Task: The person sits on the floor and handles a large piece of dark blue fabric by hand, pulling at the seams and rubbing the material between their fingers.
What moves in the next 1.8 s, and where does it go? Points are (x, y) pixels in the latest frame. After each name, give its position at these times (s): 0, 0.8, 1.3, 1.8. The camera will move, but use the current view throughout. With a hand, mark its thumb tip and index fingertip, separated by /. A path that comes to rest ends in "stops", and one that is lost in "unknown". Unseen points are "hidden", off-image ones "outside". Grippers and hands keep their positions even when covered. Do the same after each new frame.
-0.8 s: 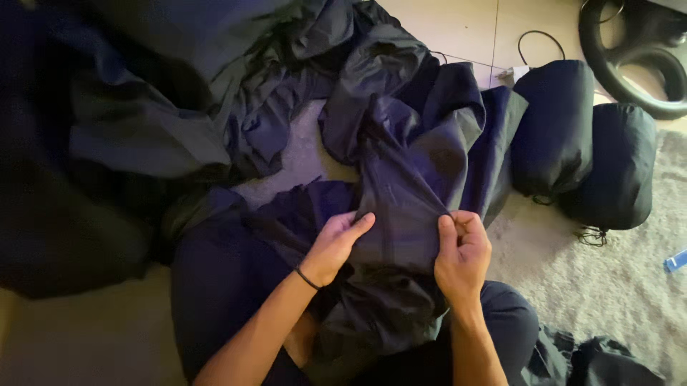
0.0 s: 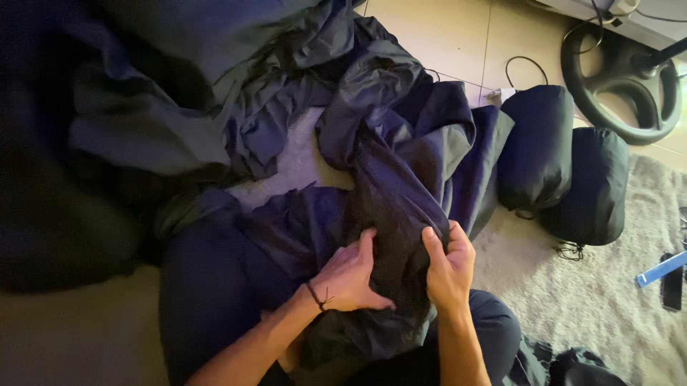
left hand: (395, 308)/(375, 231) (376, 230)/(383, 225) (351, 210)/(345, 229) (400, 264)/(384, 266)
right hand: (429, 228)/(427, 236) (388, 243)/(387, 238) (402, 248)/(413, 253) (406, 249)/(406, 249)

